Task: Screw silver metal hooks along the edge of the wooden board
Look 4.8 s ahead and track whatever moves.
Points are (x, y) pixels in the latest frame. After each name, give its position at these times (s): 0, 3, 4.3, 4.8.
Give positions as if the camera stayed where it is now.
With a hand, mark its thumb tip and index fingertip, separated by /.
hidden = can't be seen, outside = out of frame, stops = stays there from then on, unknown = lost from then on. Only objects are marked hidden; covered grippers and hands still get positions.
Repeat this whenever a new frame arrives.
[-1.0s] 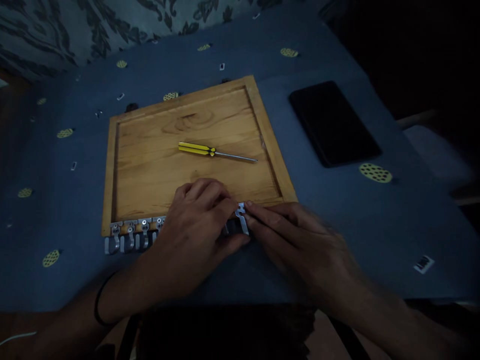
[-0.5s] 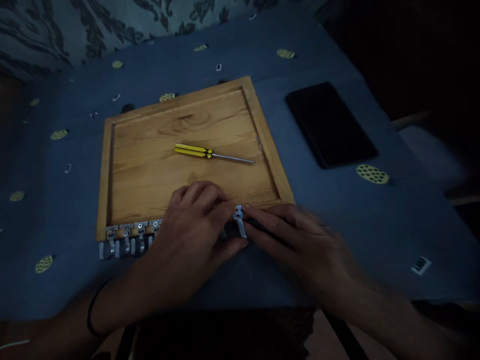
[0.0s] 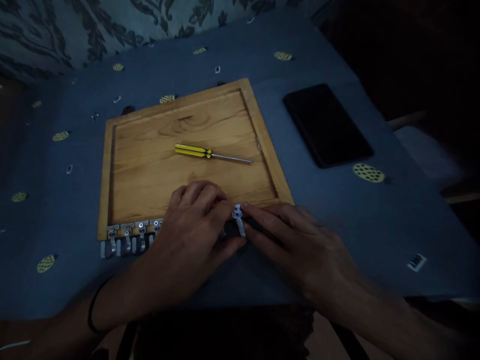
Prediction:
left hand: (238, 231)/(236, 212) (102, 131)/(95, 122) unknown
right hand: (263, 240)/(236, 226) (270, 229)/(241, 220) (266, 236)/(242, 219) (264, 229)/(232, 225)

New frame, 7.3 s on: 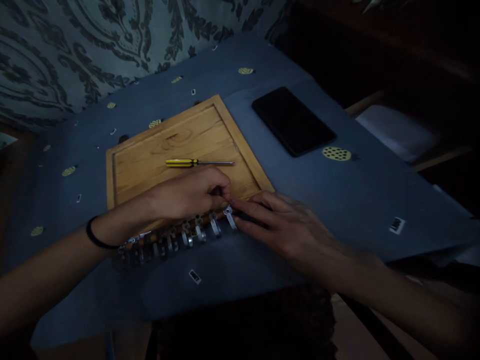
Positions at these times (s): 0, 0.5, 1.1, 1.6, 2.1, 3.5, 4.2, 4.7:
yellow and black screwdriver: (193, 162) (193, 162) (193, 162) (193, 162) (193, 162) (189, 164) (222, 145) (245, 174)
left hand: (223, 202)/(223, 210) (224, 199)/(222, 204) (235, 232)/(221, 208) (236, 228)/(222, 210) (238, 229)/(224, 212) stops
right hand: (251, 223)/(231, 220) (253, 224)/(231, 221) (248, 226)/(228, 224) (246, 225)/(229, 224) (247, 226)/(226, 224) (195, 165)/(191, 156) (212, 170)/(228, 148) (234, 177)/(232, 173)

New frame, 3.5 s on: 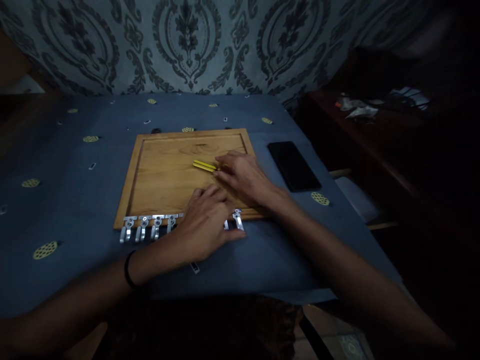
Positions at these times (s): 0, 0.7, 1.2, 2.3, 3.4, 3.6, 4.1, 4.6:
yellow and black screwdriver: (212, 168) (266, 160) (284, 182) (269, 189) (278, 190) (275, 190) (269, 187) (295, 175)
right hand: (217, 171)/(214, 163) (251, 175)/(263, 165) (271, 183)/(268, 181) (252, 195)/(253, 184) (268, 190)/(267, 192) (264, 190)/(263, 189) (260, 190)/(256, 183) (271, 173)/(280, 177)

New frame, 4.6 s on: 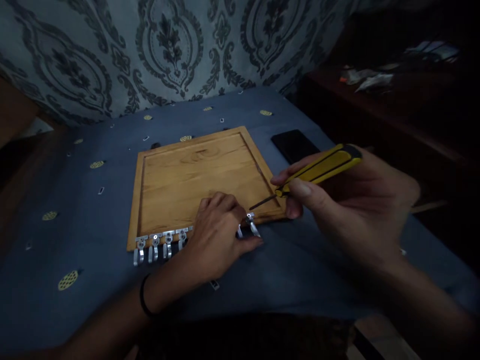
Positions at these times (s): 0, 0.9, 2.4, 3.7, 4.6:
yellow and black screwdriver: (306, 177) (284, 186) (285, 189) (293, 189) (287, 189)
right hand: (277, 177)/(288, 179) (262, 191)/(273, 189) (263, 196)/(280, 188) (274, 188)/(282, 191) (267, 201)/(285, 192)

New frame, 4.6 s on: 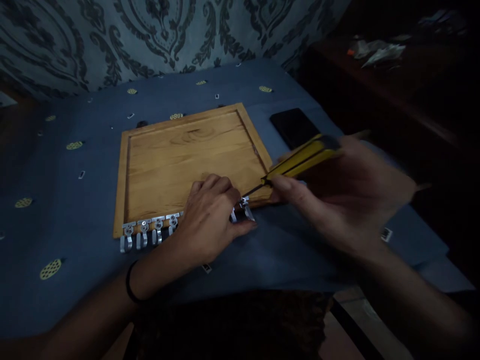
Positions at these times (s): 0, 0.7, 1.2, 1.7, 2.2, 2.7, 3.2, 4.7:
yellow and black screwdriver: (289, 167) (289, 165) (278, 167) (357, 147) (294, 167) (276, 170) (307, 165) (288, 168)
right hand: (265, 181)/(287, 170) (270, 170)/(287, 172) (258, 179)/(264, 166) (305, 159)/(311, 158) (268, 170)/(284, 173) (256, 186)/(258, 183) (270, 172)/(275, 175) (264, 174)/(269, 180)

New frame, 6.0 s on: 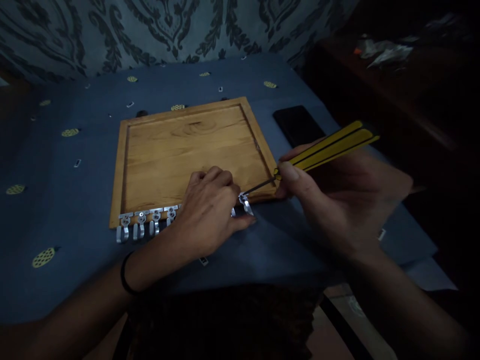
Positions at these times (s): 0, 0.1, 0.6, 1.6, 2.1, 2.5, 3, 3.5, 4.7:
yellow and black screwdriver: (307, 160) (303, 161) (297, 169) (285, 167) (295, 162) (302, 159) (287, 164) (283, 160) (291, 160)
right hand: (277, 165)/(276, 161) (272, 167)/(273, 163) (263, 180)/(271, 182) (259, 179)/(265, 180) unknown

